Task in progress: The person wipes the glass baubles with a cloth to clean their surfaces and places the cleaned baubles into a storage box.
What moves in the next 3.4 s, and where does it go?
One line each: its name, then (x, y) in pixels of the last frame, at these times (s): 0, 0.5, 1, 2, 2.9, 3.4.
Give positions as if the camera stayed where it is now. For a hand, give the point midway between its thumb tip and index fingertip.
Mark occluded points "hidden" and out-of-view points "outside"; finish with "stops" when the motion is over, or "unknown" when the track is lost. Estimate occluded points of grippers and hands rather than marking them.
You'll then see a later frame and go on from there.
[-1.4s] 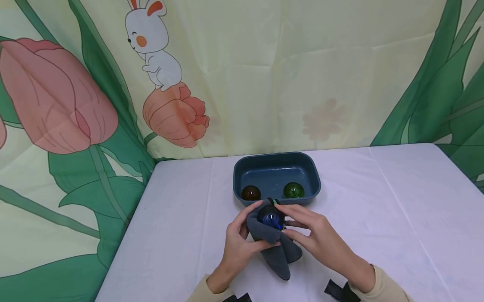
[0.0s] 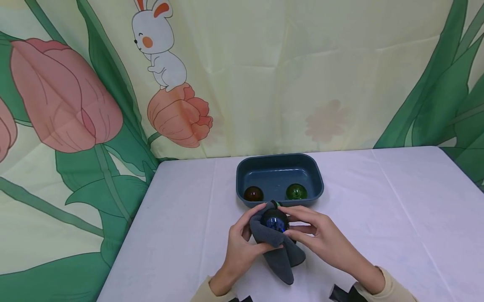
blue glass bauble: (275, 222) (280, 223) (282, 208) (278, 185) (275, 190) (275, 191)
dark gray cloth with green trim: (277, 247) (280, 248) (276, 233) (266, 234) (259, 242) (255, 244)
left hand: (276, 224) (277, 222) (274, 214) (254, 227) (241, 239) (238, 245)
right hand: (284, 221) (285, 230) (289, 211) (278, 186) (275, 190) (275, 190)

